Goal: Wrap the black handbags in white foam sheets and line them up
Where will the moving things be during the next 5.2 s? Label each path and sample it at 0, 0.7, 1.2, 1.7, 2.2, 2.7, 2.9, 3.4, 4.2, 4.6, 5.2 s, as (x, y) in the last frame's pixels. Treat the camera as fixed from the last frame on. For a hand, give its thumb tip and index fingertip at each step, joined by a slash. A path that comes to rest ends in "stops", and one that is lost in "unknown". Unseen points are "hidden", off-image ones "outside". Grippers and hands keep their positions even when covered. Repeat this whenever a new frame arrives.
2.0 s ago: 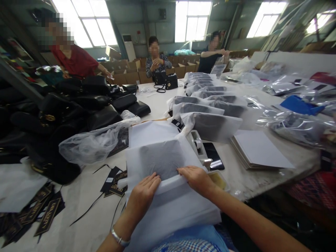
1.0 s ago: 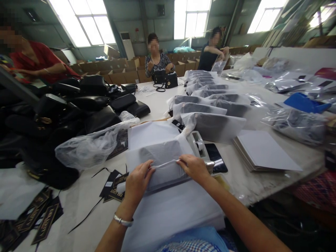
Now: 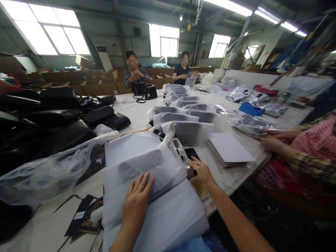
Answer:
left hand: (148, 189)/(154, 178) (148, 189)/(153, 178) (149, 188)/(153, 178) (147, 189)/(154, 178) (148, 188)/(153, 178) (148, 188)/(153, 178) (148, 188)/(153, 178) (149, 188)/(152, 178) (133, 187)/(144, 172) (128, 181)/(128, 164) (126, 179)/(127, 164)
right hand: (189, 160)/(186, 163) (195, 172)/(192, 173) (198, 176)/(194, 175) (155, 172)/(158, 171) (163, 153)/(165, 149) (187, 161)/(186, 163) (190, 165)/(189, 165) (194, 176)/(192, 179) (190, 186)/(185, 184) (137, 190)/(142, 186) (130, 184)/(130, 178)

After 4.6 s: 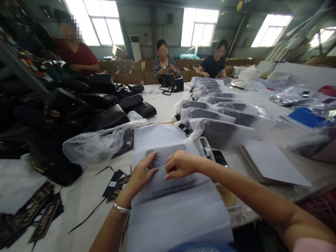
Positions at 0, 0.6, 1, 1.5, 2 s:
black handbag wrapped in white sheet: (169, 168) (168, 168) (168, 170) (176, 161) (174, 166)
left hand: (155, 167)/(156, 152) (153, 166)/(154, 152) (152, 164)/(153, 152) (174, 159)/(170, 147) (157, 152)/(153, 142)
right hand: (166, 179)/(170, 177) (156, 171)/(157, 165) (168, 156)/(171, 150) unknown

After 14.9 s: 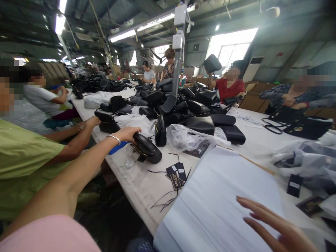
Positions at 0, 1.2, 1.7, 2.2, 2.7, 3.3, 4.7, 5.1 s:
black handbag with gold zipper: (147, 148) (163, 153) (196, 193) outside (241, 211) (234, 202) (234, 202) (223, 228)
white foam sheet: (223, 203) (223, 203) (223, 203) (223, 203) (223, 203) (222, 241) outside (236, 223)
left hand: (138, 142)/(142, 133) (141, 168)/(137, 149) (135, 179)/(138, 174) (189, 220)/(189, 177) (195, 194)/(210, 181) outside/(192, 238) unknown
right hand: (247, 221)/(239, 203) (184, 160)/(186, 153) unknown

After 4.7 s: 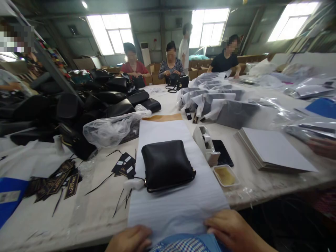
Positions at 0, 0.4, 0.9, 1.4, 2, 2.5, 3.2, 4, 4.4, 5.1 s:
black handbag with gold zipper: (167, 165) (167, 164) (167, 158) stops
white foam sheet: (172, 189) (170, 157) stops
right hand: (210, 223)/(204, 221) (186, 169)/(188, 153) (187, 167)/(187, 152) (220, 180)/(224, 170) (176, 124)/(176, 125) (171, 125)/(172, 125) (201, 127)/(202, 128) (229, 182)/(228, 171) (205, 133)/(207, 130) (173, 123)/(175, 121)

